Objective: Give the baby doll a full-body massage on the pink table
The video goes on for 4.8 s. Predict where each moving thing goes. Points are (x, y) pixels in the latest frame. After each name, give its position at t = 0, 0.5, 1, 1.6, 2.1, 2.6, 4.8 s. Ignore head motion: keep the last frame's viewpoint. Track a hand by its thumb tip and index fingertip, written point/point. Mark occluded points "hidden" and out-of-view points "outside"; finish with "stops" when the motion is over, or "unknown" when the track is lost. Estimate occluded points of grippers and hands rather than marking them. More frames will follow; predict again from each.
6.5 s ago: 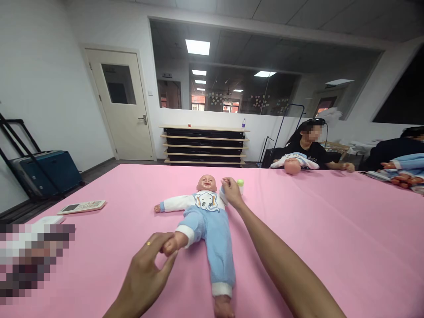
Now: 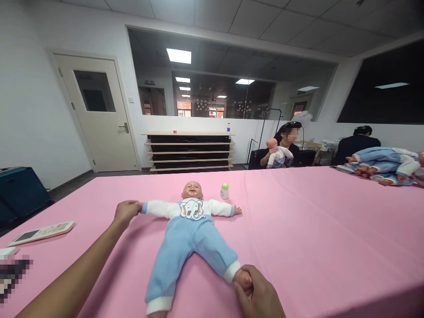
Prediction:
right hand: (240, 282)/(239, 279) (239, 276)/(237, 271) (192, 249)/(188, 247) (235, 275)/(232, 271) (241, 281)/(239, 275) (199, 247)/(194, 247) (211, 273)/(219, 238)

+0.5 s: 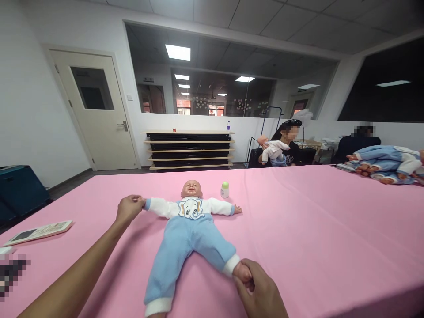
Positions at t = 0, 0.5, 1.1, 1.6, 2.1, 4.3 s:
right hand: (239, 276)/(238, 271) (192, 249)/(188, 247) (236, 276)/(233, 271) (242, 281)/(240, 275) (199, 247)/(193, 247) (212, 274)/(219, 238)

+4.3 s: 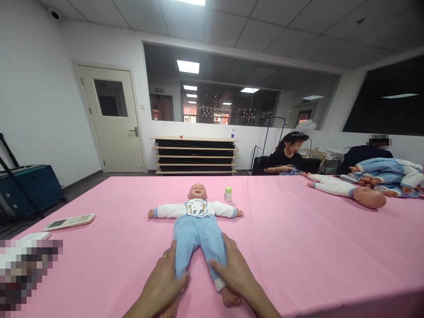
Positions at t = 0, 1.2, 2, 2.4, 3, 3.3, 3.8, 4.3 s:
baby doll in blue elephant overalls: (197, 226) (196, 224) (195, 216) (196, 221) (195, 216) (194, 213) (194, 216) (194, 223)
left hand: (182, 272)/(176, 240) (186, 214)/(181, 205) (190, 207)/(183, 205) (188, 211)/(181, 208) (189, 206)/(180, 203) (187, 204)/(180, 200) (164, 206)/(170, 197) (159, 209)/(164, 209)
right hand: (215, 261)/(222, 233) (211, 213)/(214, 213) (199, 199)/(211, 199) (200, 204)/(211, 202) (202, 205)/(212, 196) (199, 203)/(209, 194) (219, 204)/(215, 196) (223, 203)/(219, 202)

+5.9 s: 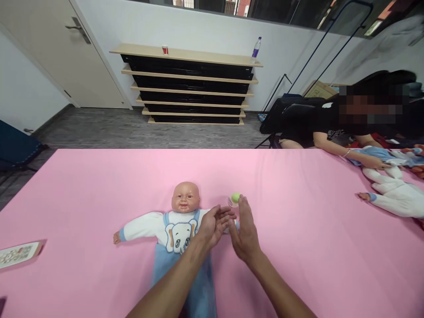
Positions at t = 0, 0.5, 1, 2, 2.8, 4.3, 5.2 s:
left hand: (222, 206)/(230, 208) (193, 277)/(209, 250) (177, 307)/(186, 264) (178, 257)/(174, 234) (179, 252)/(173, 231) (178, 253)/(164, 237) (175, 261)/(163, 245)
right hand: (234, 220)/(242, 199) (187, 284)/(201, 255) (167, 300)/(177, 267) (177, 245)/(174, 226) (183, 244)/(202, 227) (186, 256)/(200, 236) (176, 254)/(171, 235)

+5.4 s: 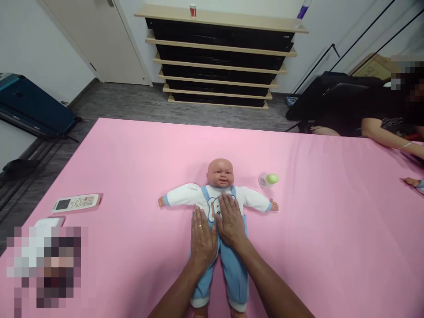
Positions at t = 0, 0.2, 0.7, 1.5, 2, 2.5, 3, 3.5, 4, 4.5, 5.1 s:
left hand: (214, 226)/(205, 211) (215, 227)/(205, 211) (238, 246)/(244, 223) (222, 213)/(215, 195) (216, 228)/(208, 210) (216, 228)/(210, 211) (230, 235)/(232, 214) (227, 218)/(228, 201) (219, 221)/(211, 203) (216, 237)/(206, 217) (215, 238)/(207, 219)
right hand: (218, 215)/(220, 198) (224, 216)/(235, 202) (225, 231)/(235, 215) (227, 227)/(240, 213) (220, 233)/(221, 215) (217, 217)/(217, 200) (228, 223)/(241, 209) (227, 233)/(242, 219) (225, 231)/(242, 218) (225, 232)/(242, 219) (228, 233)/(243, 219)

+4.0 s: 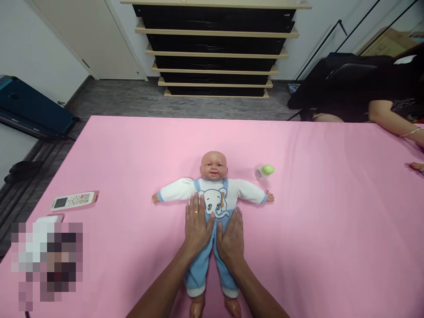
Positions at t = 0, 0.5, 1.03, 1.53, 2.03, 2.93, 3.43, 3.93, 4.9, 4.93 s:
left hand: (212, 214)/(204, 196) (210, 230)/(199, 211) (208, 231)/(200, 212) (175, 198)/(175, 181) (162, 200)/(162, 194) (167, 186)/(164, 182) (204, 200)/(206, 183) (209, 196)/(211, 180) (188, 183)/(181, 177) (193, 184)/(186, 176)
right hand: (219, 224)/(236, 210) (219, 224)/(236, 211) (222, 226)/(237, 211) (256, 206)/(255, 191) (263, 203)/(265, 197) (259, 191)/(268, 182) (222, 213)/(217, 198) (221, 207)/(217, 194) (239, 200)/(240, 189) (234, 203)/(232, 192)

